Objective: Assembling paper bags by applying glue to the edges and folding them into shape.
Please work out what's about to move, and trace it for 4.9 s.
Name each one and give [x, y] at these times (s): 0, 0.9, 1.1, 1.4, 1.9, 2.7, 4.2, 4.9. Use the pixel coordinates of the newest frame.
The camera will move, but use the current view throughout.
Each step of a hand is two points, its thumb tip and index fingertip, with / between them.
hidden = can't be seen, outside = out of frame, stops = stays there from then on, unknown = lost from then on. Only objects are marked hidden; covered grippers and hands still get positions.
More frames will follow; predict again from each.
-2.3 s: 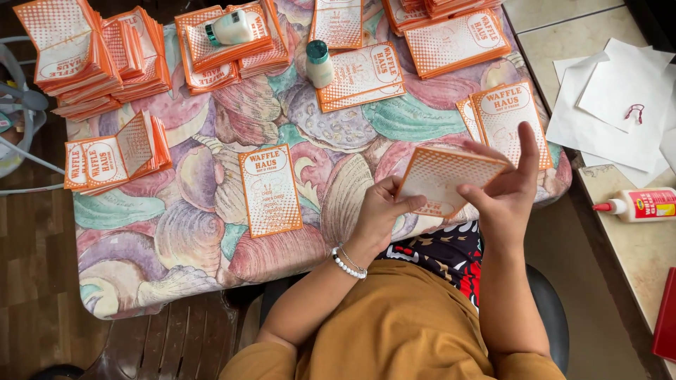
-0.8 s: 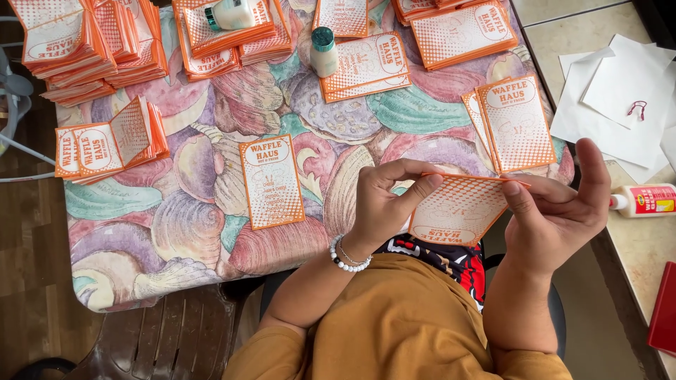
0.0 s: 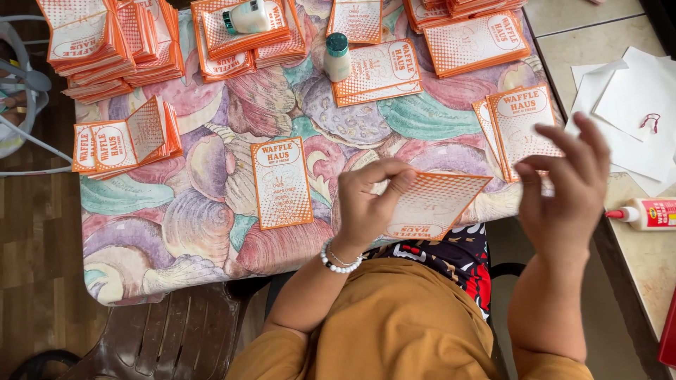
orange and white Waffle Haus paper bag: [433, 205] [457, 194] [485, 171] [465, 164] [475, 189] [476, 200] [449, 186] [439, 186]
left hand: [415, 173]/[415, 172] [462, 182]/[455, 154] [416, 160]/[416, 166] [401, 161]/[405, 160] [413, 163]/[411, 156] [409, 173]/[408, 166] [411, 161]/[408, 166] [384, 146]/[374, 177]
right hand: [521, 160]/[521, 169] [482, 186]/[553, 142] [562, 206]/[642, 146] [544, 173]/[624, 129] [529, 169]/[615, 137] [541, 177]/[640, 146] [451, 162]/[467, 171] [511, 171]/[512, 176]

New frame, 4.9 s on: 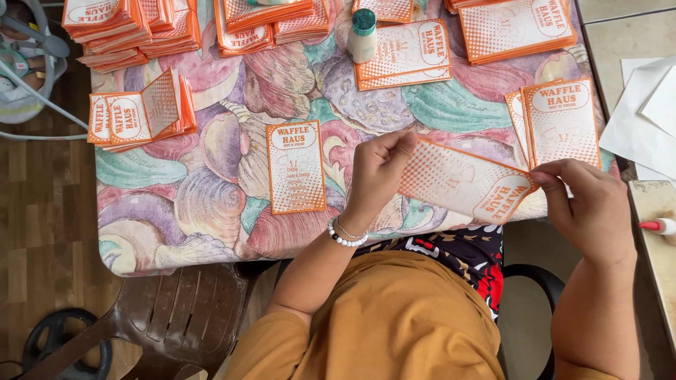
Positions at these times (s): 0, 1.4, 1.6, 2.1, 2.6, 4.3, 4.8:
orange and white Waffle Haus paper bag: [465, 184] [581, 126] [574, 124] [567, 122] stops
orange and white Waffle Haus paper bag: [296, 167] [304, 156] [302, 158] [320, 148] [439, 143] [450, 136] [450, 138]
white glue bottle with red nozzle and label: [664, 226] [664, 226] [664, 226] [664, 226] [664, 226] outside [531, 202]
left hand: [411, 137]/[397, 170] [335, 211]/[322, 168] [318, 222]/[311, 185] [328, 185]/[329, 179] [435, 174]/[432, 171] [435, 170]/[458, 155] [419, 193]/[456, 160]
right hand: [544, 172]/[544, 178] [614, 134]/[620, 104] [607, 128]/[616, 101] [595, 144]/[604, 130] [461, 166]/[468, 146] outside [509, 201]/[534, 194]

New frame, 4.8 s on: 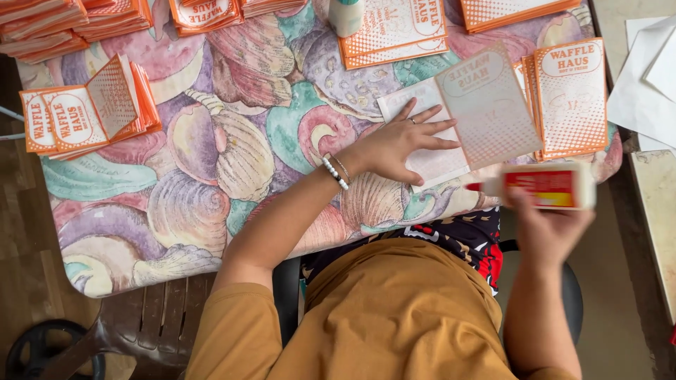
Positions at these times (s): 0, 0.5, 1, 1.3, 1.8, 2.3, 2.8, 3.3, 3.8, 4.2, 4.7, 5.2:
white glue bottle with red nozzle and label: [539, 187] [474, 177] [476, 180] [458, 186] [478, 181] [487, 181] [491, 178] [518, 171] [537, 169] [526, 171] [517, 173] [470, 188]
right hand: [516, 187]/[543, 178] [454, 179]/[469, 176] [454, 177]/[469, 175] [439, 183]/[457, 179] [458, 171]/[469, 184] [466, 172]/[479, 188] [470, 168]/[482, 182] [500, 161]/[518, 179] [517, 160]/[548, 179] [507, 162]/[535, 175] [498, 166]/[525, 175] [449, 180]/[462, 187]

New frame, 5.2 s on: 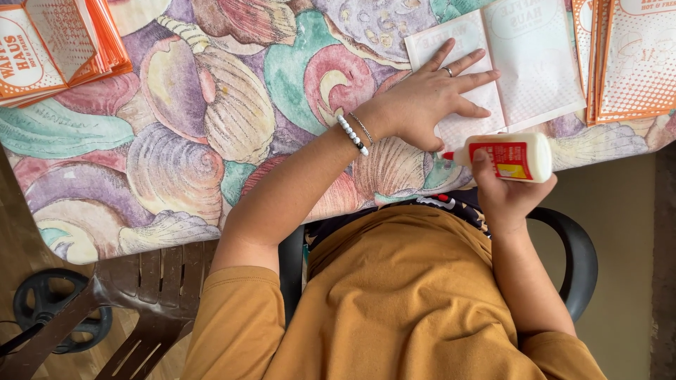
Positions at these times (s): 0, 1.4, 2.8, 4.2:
orange and white Waffle Haus paper bag: [494, 70] [469, 75] [480, 75] [484, 77]
white glue bottle with red nozzle and label: [504, 157] [630, 168] [518, 159] [531, 160]
left hand: [439, 146]/[488, 116] [463, 131]/[475, 96] [438, 153]/[440, 140] [443, 155]/[456, 134]
right hand: [481, 147]/[494, 156] [618, 157]/[651, 173] [484, 152]/[515, 144] [503, 148]/[554, 167]

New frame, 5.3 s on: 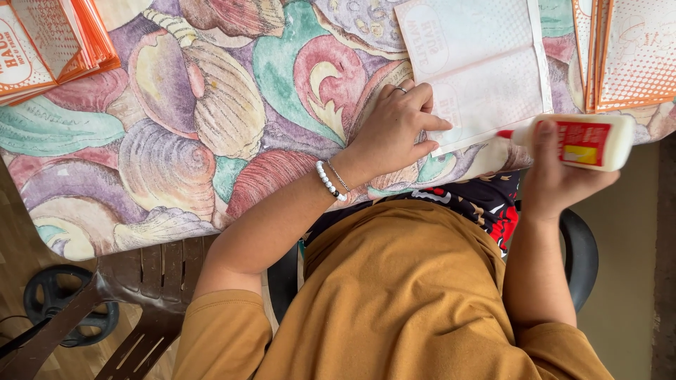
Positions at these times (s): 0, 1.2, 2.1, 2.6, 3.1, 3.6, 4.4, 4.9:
white glue bottle with red nozzle and label: [577, 141] [627, 130] [531, 151] [549, 149] outside outside outside [644, 136]
left hand: [436, 147]/[450, 127] [436, 146]/[449, 128] [435, 145]/[448, 126] [434, 145]/[447, 128] [427, 84]/[410, 54] [424, 67]/outside [447, 68]/outside [446, 69]/outside
right hand: [552, 122]/[592, 146] [610, 104]/[616, 121] [505, 137]/[550, 149] [523, 128]/[546, 135] outside outside outside [601, 124]/[651, 125]

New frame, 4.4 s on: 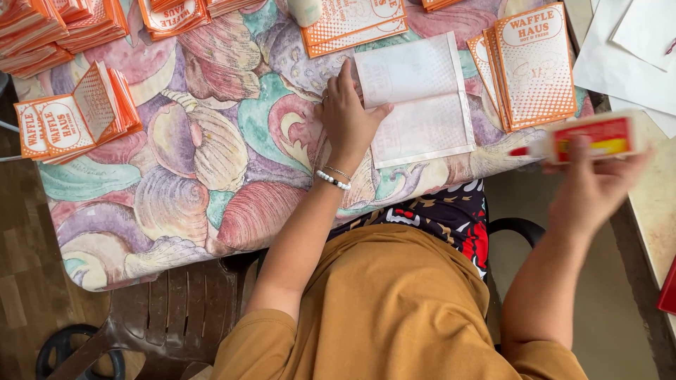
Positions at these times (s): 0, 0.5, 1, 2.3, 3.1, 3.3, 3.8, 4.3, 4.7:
orange and white Waffle Haus paper bag: [413, 99] [414, 99] [413, 99] [429, 139] [446, 144] [457, 142] [439, 190] [436, 196] [436, 202]
white glue bottle with red nozzle and label: [587, 140] [520, 134] [550, 137] outside stops
left hand: [390, 107]/[347, 62] [391, 109]/[352, 62] [390, 109]/[353, 62] [393, 145]/[407, 120] [423, 159]/[421, 140] [434, 163]/[435, 142] [419, 174]/[415, 160] [412, 180]/[414, 171] [411, 183]/[414, 174]
right hand: [582, 140]/[650, 145] [507, 134]/[542, 130] [539, 132]/[579, 131] outside/[675, 195] [539, 146]/[583, 123] [479, 158]/[563, 83] [440, 184]/[518, 118] [472, 178]/[545, 141] [475, 179]/[551, 140]

